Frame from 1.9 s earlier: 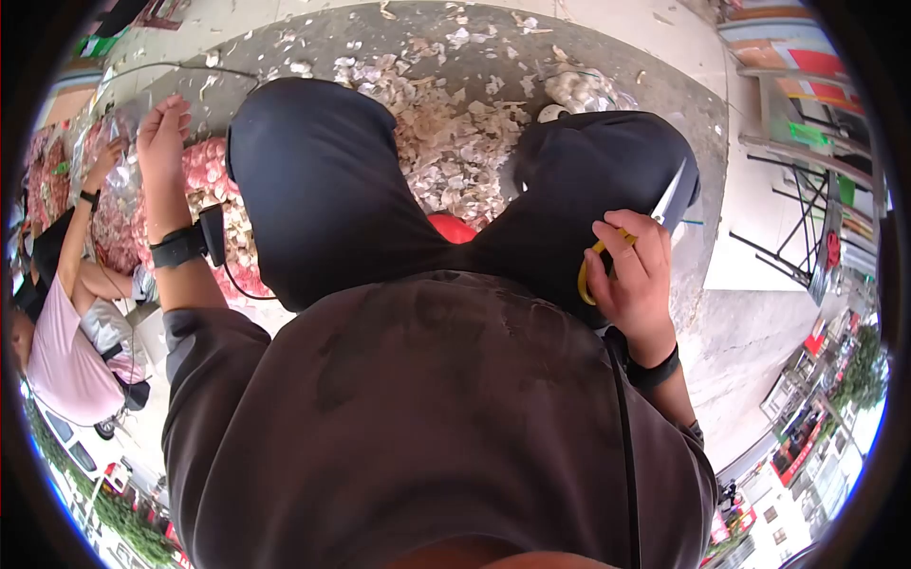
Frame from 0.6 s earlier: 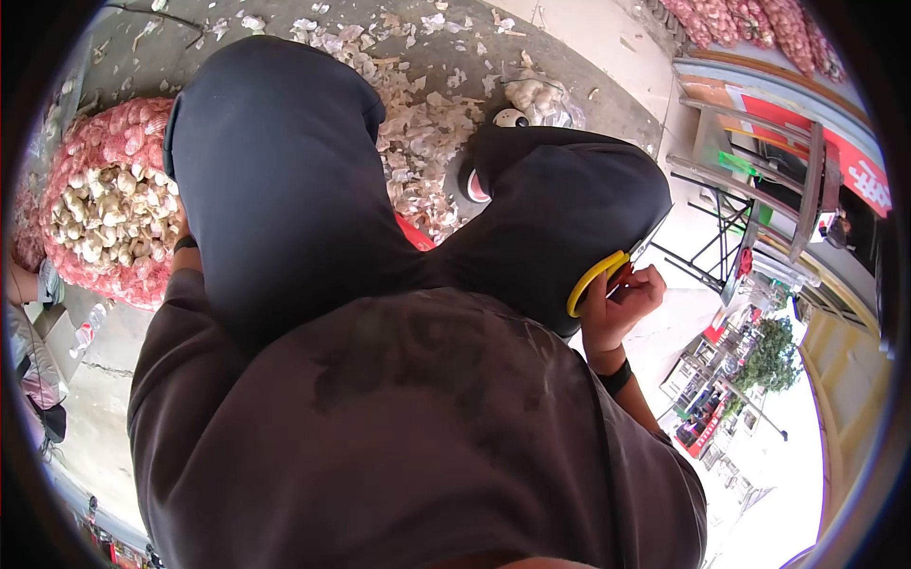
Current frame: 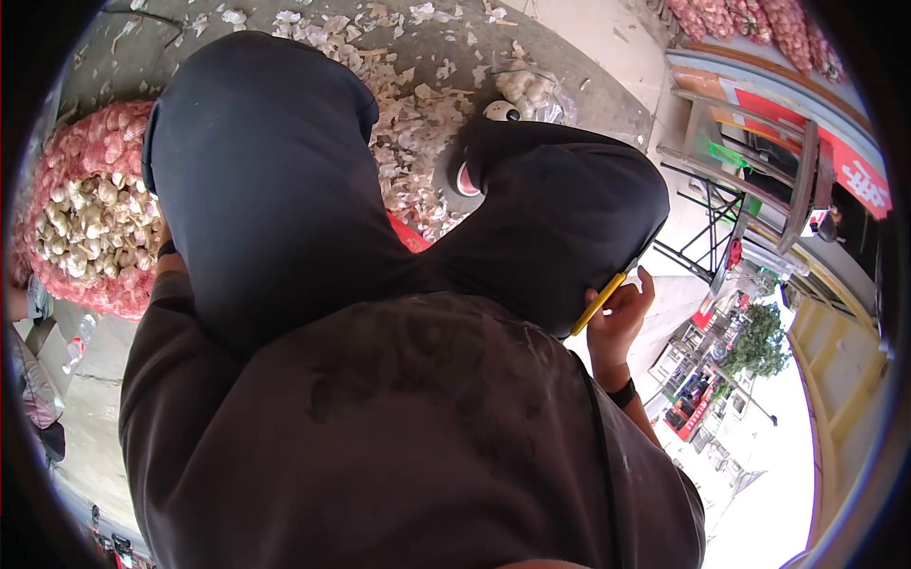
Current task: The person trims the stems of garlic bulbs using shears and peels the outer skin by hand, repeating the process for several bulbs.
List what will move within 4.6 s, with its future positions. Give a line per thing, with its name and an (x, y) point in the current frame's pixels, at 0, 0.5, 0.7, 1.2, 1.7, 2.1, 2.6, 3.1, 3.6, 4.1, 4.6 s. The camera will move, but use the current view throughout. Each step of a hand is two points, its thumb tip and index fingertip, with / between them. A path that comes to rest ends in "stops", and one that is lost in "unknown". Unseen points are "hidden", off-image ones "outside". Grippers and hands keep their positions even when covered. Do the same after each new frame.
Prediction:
scissors with red and yellow handles: (621, 277) (626, 277) (631, 272) (786, 293) (848, 351) (839, 187) (563, 12) (579, 8) (578, 39) (546, 49) (547, 38)
small white garlic bulb: hidden hidden hidden hidden hidden (139, 1) (563, 11) (586, 10) outside outside outside
larger garlic bulb with brownish skin: hidden hidden hidden hidden hidden hidden (514, 48) (544, 55) (527, 13) (539, 12) (525, 6)
left hand: (189, 196)/(176, 188) (189, 195)/(175, 189) (182, 194)/(168, 188) (60, 249)/(65, 232) unknown
right hand: (585, 292)/(637, 270) (596, 286)/(630, 272) (605, 283)/(623, 270) (756, 308)/(777, 263) (867, 361)/(873, 347) unknown

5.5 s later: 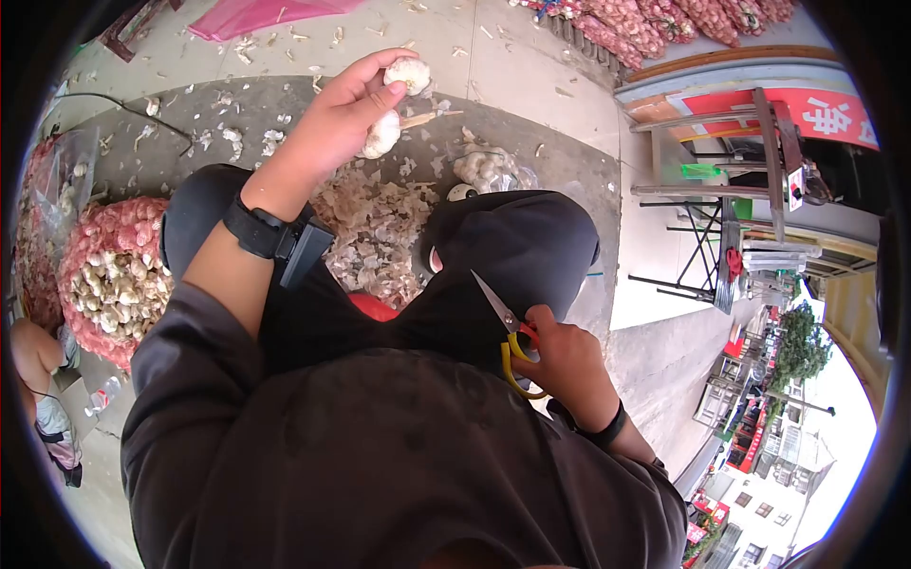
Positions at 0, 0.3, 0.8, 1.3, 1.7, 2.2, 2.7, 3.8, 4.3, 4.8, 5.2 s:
small white garlic bulb: (407, 75) (404, 102) (430, 143) (422, 134) (442, 113) (433, 125) (420, 122) (416, 105) (422, 112) (416, 114) (403, 116)
larger garlic bulb with brownish skin: (379, 134) (386, 149) (412, 181) (405, 168) (412, 167) (404, 175) (401, 164) (393, 147) (393, 174) (396, 166) (393, 163)
left hand: (401, 82)/(417, 61) (397, 101)/(419, 94) (437, 131)/(437, 139) (419, 104)/(423, 110) (439, 112)/(439, 117) (432, 122)/(439, 123) (430, 113)/(435, 111) (399, 92)/(415, 103) (436, 142)/(435, 112) (417, 115)/(430, 117) (404, 114)/(426, 109)
right hand: (519, 358)/(538, 323) (527, 363)/(550, 337) (545, 180)/(554, 176) (429, 119)/(426, 124) (451, 90)/(437, 111) (432, 111)/(445, 137) (435, 100)/(435, 123) (424, 105)/(417, 83) (414, 132)/(420, 96) (419, 136)/(415, 100) (412, 134)/(421, 85)

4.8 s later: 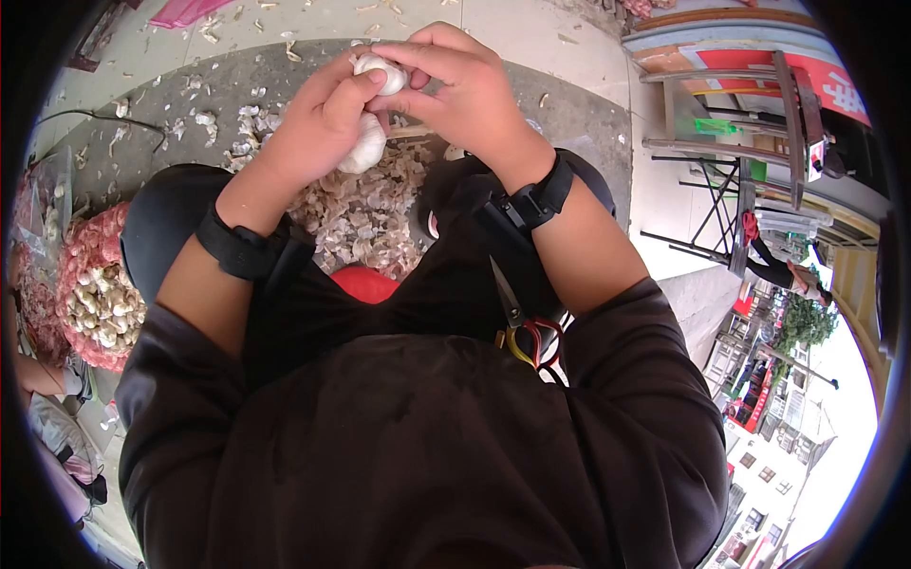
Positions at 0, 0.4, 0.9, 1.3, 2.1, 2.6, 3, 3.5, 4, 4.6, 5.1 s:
small white garlic bulb: (380, 75) (364, 79) (378, 88) (372, 98) (371, 93) (377, 113) (363, 80) (430, 122) (642, 221) hidden hidden
larger garlic bulb with brownish skin: (362, 144) (358, 140) (359, 154) (357, 161) (360, 151) (356, 140) (353, 131) (377, 162) (402, 125) (396, 126) (389, 114)
left hand: (380, 76)/(401, 76) (365, 77)/(394, 67) (391, 103)/(379, 37) (377, 111)/(374, 37) (389, 103)/(371, 50) (385, 122)/(387, 45) (363, 50)/(374, 51) (408, 64)/(436, 90) (418, 148)/(435, 105) (420, 111)/(414, 109) (382, 84)/(419, 94)
right hand: (388, 101)/(376, 58) (377, 101)/(383, 37) (393, 105)/(364, 66) (388, 101)/(376, 90) (391, 96)/(372, 71) (389, 109)/(379, 96) (410, 90)/(393, 53) (429, 138)/(417, 98) (642, 217)/(636, 213) (638, 233)/(650, 226) (532, 334)/(540, 313)

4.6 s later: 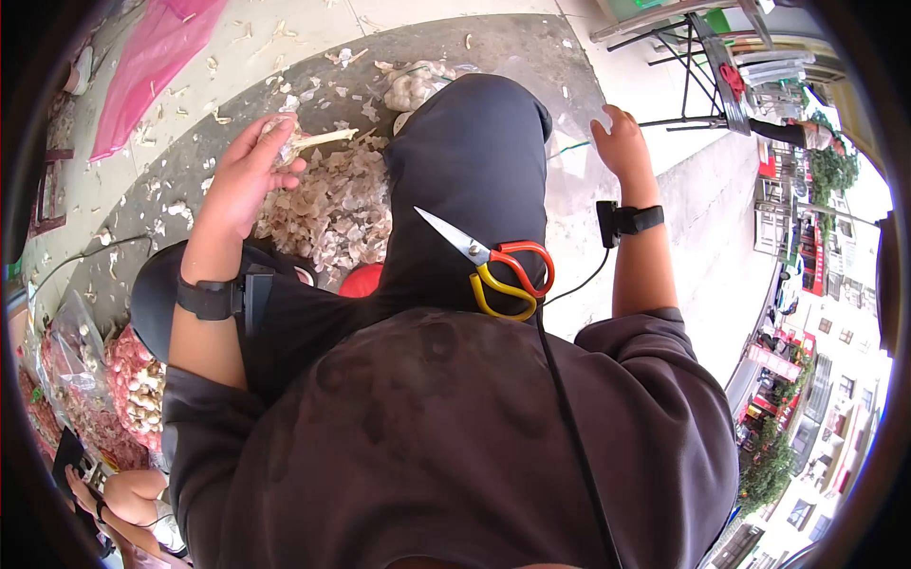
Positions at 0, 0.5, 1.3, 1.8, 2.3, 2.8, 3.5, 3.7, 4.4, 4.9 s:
scissors with red and yellow handles: (483, 257) (479, 259) (491, 219) (365, 199) (353, 178) (353, 182) (479, 245) (501, 271) (447, 352) (447, 352)
larger garlic bulb with brownish skin: (280, 141) (265, 137) (242, 132) (255, 155) (264, 146) (259, 144) (236, 157) (243, 158) (248, 162) (261, 141)
left hand: (287, 120)/(293, 118) (243, 120)/(283, 106) (205, 140)/(250, 110) (214, 166)/(254, 124) (224, 151)/(263, 111) (219, 147)/(262, 130) (245, 153)/(259, 121) (255, 151)/(263, 129) (205, 134)/(262, 133) (235, 132)/(267, 109)
right hand: (596, 121)/(607, 109) (492, 264)/(483, 239) (475, 286)/(486, 209) (362, 275)/(351, 178) (349, 211)/(349, 155) (342, 219)/(344, 168) (495, 275)/(500, 229) (506, 306)/(521, 267) (286, 257)/(312, 195) (248, 154)/(276, 141)

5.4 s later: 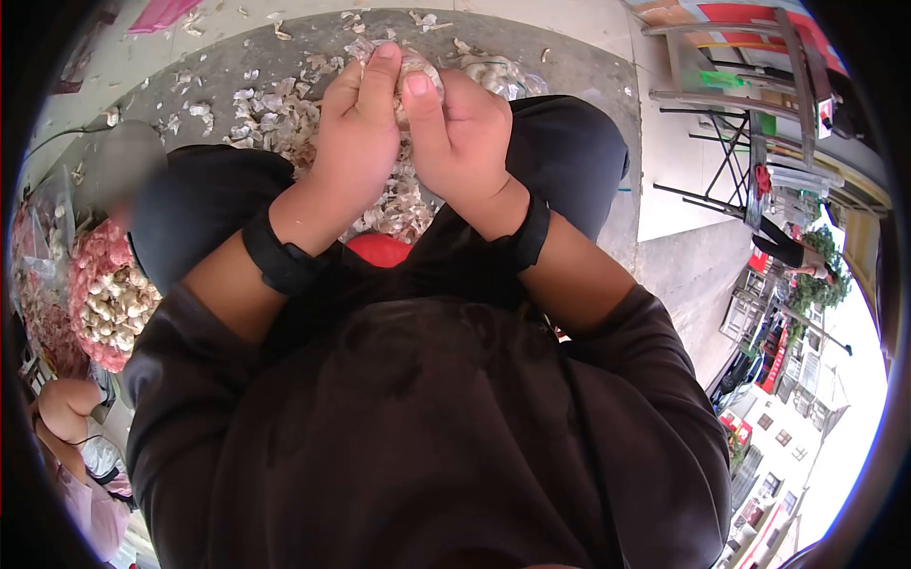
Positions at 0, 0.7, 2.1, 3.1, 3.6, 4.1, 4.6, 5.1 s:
larger garlic bulb with brownish skin: (414, 85) (412, 74) (433, 94) (405, 92) (403, 64) (398, 78) (415, 64) (421, 65)
left hand: (383, 53)/(424, 70) (437, 76)/(444, 51) (429, 69)/(446, 65) (370, 48)/(404, 45) (383, 37)/(419, 33) (361, 33)/(390, 24) (364, 33)/(354, 12) (433, 84)/(432, 40)
right hand: (402, 84)/(413, 94) (444, 70)/(431, 83) (460, 68)/(448, 89) (393, 103)/(408, 69) (391, 76)/(394, 46) (401, 82)/(394, 46) (430, 74)/(415, 31) (434, 78)/(429, 33)

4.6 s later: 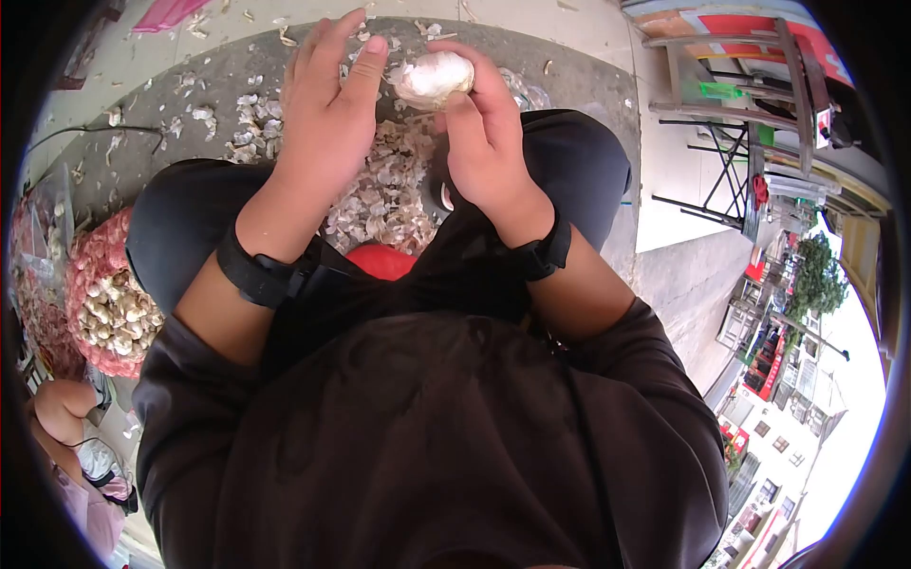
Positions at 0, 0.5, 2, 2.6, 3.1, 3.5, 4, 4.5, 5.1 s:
larger garlic bulb with brownish skin: (433, 80) (438, 80) (403, 87) (395, 96) (395, 97) (392, 98) (393, 95) (404, 100) (406, 105)
left hand: (381, 45)/(370, 22) (451, 101)/(451, 56) (406, 65)/(424, 61) (406, 64)/(411, 64) (410, 68)/(413, 67) (408, 68)/(411, 67) (408, 76)/(414, 73) (394, 52)/(412, 66) (408, 63)/(412, 67)
right hand: (448, 90)/(433, 45) (449, 93)/(444, 47) (440, 92)/(446, 81) (416, 118)/(423, 93) (421, 116)/(428, 107) (416, 120)/(425, 105) (412, 131)/(423, 118) (436, 111)/(451, 101) (408, 122)/(422, 89)

